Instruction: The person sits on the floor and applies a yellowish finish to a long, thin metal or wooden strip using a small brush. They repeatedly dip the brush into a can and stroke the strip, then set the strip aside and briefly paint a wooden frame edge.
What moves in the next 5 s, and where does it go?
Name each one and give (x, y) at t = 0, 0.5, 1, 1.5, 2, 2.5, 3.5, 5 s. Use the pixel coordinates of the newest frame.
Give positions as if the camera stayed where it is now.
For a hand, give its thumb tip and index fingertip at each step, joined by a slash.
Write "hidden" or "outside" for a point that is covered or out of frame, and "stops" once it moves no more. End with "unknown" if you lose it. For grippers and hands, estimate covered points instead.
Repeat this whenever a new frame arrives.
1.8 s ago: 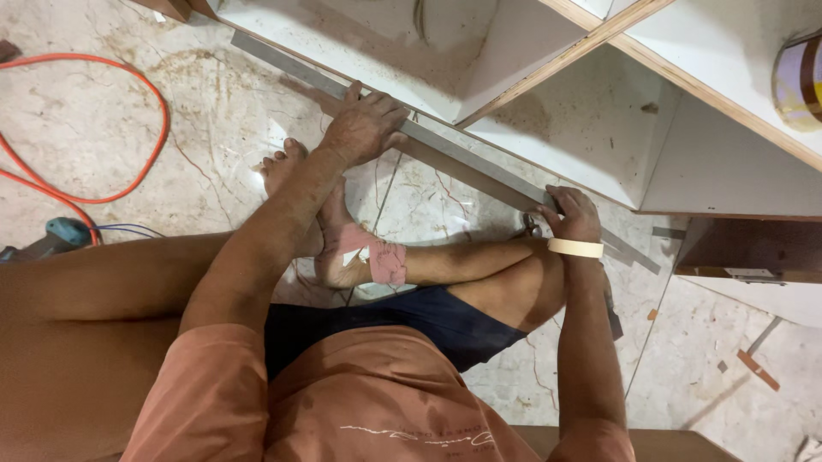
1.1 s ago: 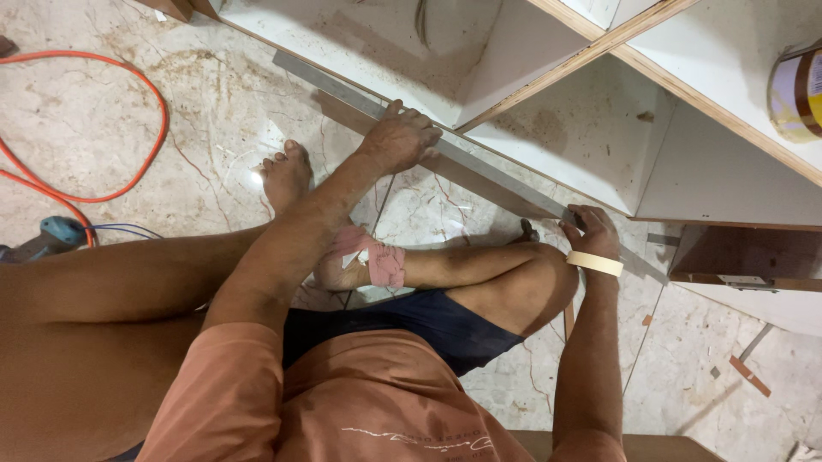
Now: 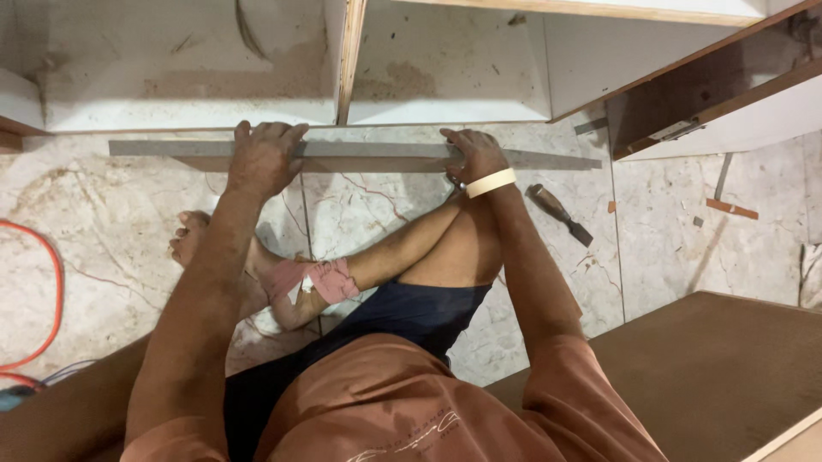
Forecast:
yellow tin can of adhesive: outside outside outside outside (392, 217) (312, 220) (319, 213) (317, 227)
round metal can lid: hidden hidden hidden hidden (395, 202) (312, 214) (316, 208) (304, 202)
small grey and orange spreader strip: hidden hidden hidden hidden (400, 201) (317, 218) hidden (293, 258)
left hand: (301, 162)/(304, 126) (300, 171)/(302, 129) (301, 176)/(288, 127) (281, 159)/(245, 113) (309, 197)/(317, 191) (280, 207)/(280, 213) (329, 213)/(331, 205) (299, 220)/(300, 218)
right hand: (450, 171)/(444, 131) (445, 175)/(439, 133) (456, 130)/(514, 86) outside (372, 253)/(421, 180) (311, 252)/(339, 179) (312, 241)/(312, 186) (316, 223)/(308, 171)

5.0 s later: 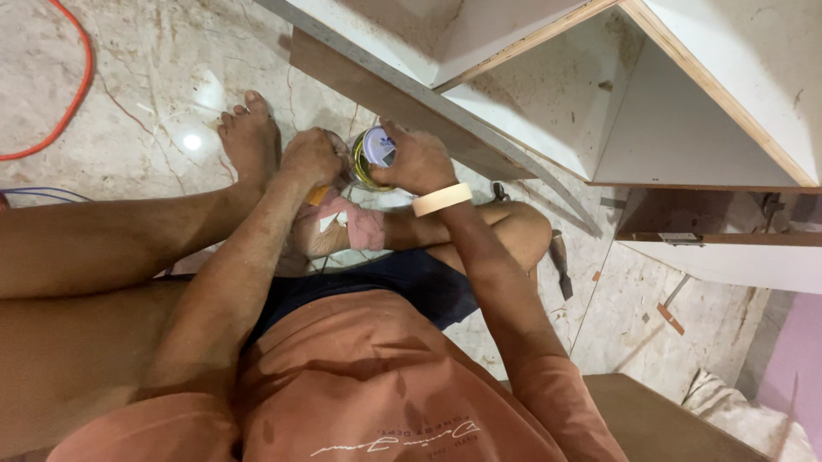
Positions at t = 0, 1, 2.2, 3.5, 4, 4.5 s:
long thin grey laminate strip: (426, 95) (426, 95) (426, 95) (446, 124) stops
round metal can lid: (381, 146) (433, 177) (424, 184) stops
small grey and orange spreader strip: (319, 193) hidden (360, 143) (349, 162) (354, 171) (352, 170)
left hand: (344, 160)/(344, 158) (360, 152)/(358, 151) (356, 143)/(354, 130) (331, 147)/(327, 139) (337, 163)/(338, 158) (340, 165)/(343, 168)
right hand: (373, 172)/(387, 119) (455, 151)/(434, 160) (533, 182)/(572, 183) (464, 149)/(480, 132) stops

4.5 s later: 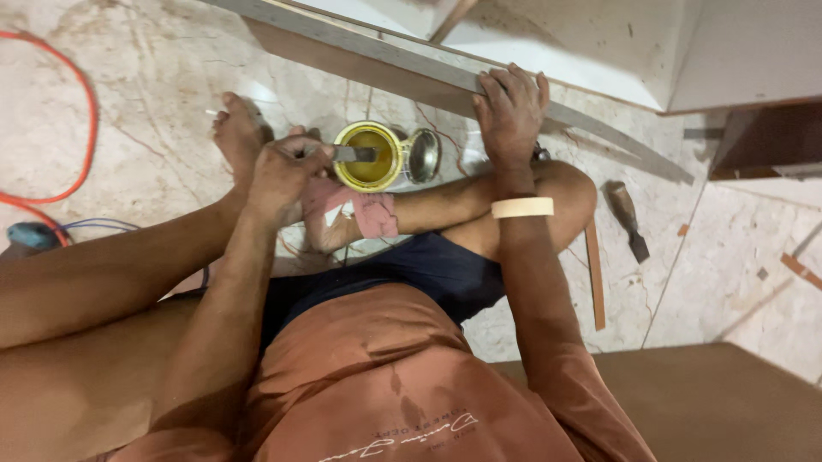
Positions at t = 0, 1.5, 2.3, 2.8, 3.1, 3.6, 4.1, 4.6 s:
long thin grey laminate strip: (443, 72) (443, 72) (455, 56) (454, 75) (453, 77) (457, 81) (460, 84) (457, 88)
small grey and orange spreader strip: (344, 153) outside outside outside (247, 22) (216, 15) (306, 39) (388, 70)
left hand: (329, 150)/(334, 153) outside/(160, 3) outside (151, 0)/outside (233, 21)/(236, 18) (191, 17)/(192, 15) (295, 33)/(299, 28) (369, 66)/(373, 64)

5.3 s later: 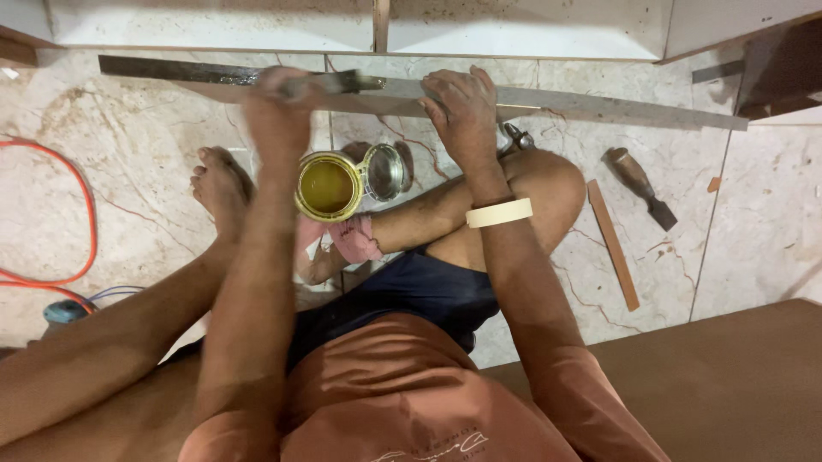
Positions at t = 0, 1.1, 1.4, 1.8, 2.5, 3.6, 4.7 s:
long thin grey laminate strip: (419, 90) (435, 95) (425, 93) (428, 91) (437, 94) stops
small grey and orange spreader strip: (326, 83) (331, 91) (397, 96) (398, 92) (428, 100) (419, 122) (394, 95)
left hand: (307, 83)/(308, 81) (316, 91)/(317, 90) (381, 97)/(384, 96) (376, 93)/(381, 93) (410, 98)/(408, 96) (403, 145)/(404, 141) (384, 88)/(387, 90)
right hand: (422, 102)/(428, 82) (487, 113)/(488, 92) stops

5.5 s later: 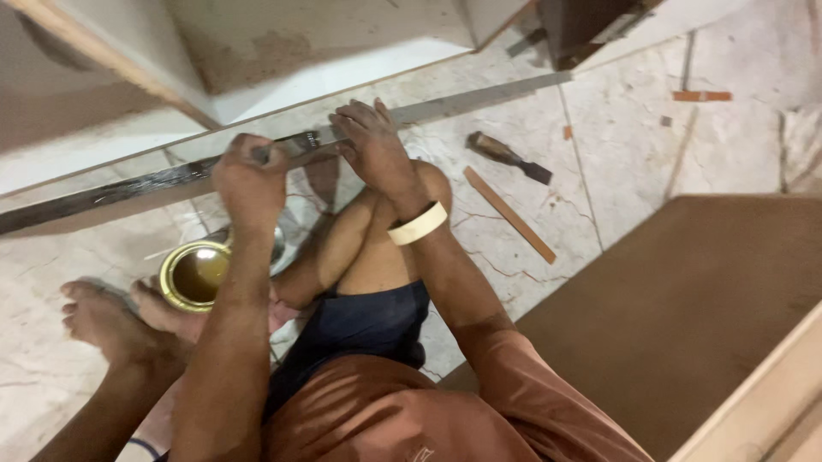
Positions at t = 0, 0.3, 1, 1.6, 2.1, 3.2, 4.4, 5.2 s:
long thin grey laminate strip: (295, 144) (264, 152) (239, 161) (240, 157) (237, 156) (223, 159) (210, 160) (208, 157)
brown wooden board: (225, 184) (225, 184) (208, 180) (208, 181) (211, 181) (199, 182) (218, 178) (219, 176)
small grey and orange spreader strip: (290, 148) (275, 150) (209, 173) (230, 172) (171, 181) (259, 151) (127, 201) (172, 202)
left hand: (275, 147)/(269, 144) (271, 146)/(263, 148) (198, 173)/(196, 173) (218, 171)/(223, 175) (155, 185)/(146, 186) (245, 154)/(238, 155) (110, 200)/(118, 203) (171, 225)/(165, 236)
right hand: (344, 144)/(336, 118) (352, 139)/(345, 118) (299, 158)/(292, 135) (301, 157)/(290, 124) (350, 142)/(342, 116) (319, 149)/(312, 123) (323, 144)/(316, 121) (322, 142)/(316, 118)

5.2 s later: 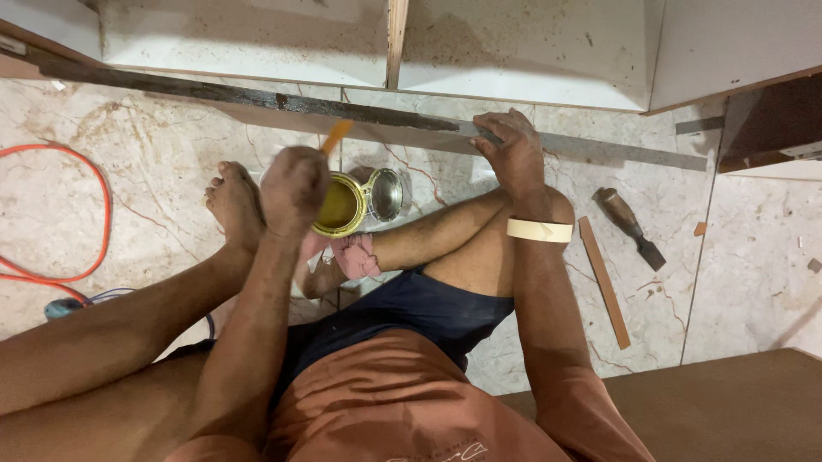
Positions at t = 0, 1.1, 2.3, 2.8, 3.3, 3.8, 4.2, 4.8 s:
long thin grey laminate strip: (372, 114) (374, 117) (393, 121) stops
small grey and orange spreader strip: (334, 139) (305, 111) (391, 111) (408, 128) (410, 128) (419, 130) (388, 133) (416, 134)
left hand: (323, 157)/(316, 163) (290, 108)/(287, 103) (380, 126)/(383, 125) (398, 126)/(403, 128) (398, 121)/(398, 121) (413, 131)/(410, 126) (381, 130)/(379, 128) (405, 138)/(402, 136)

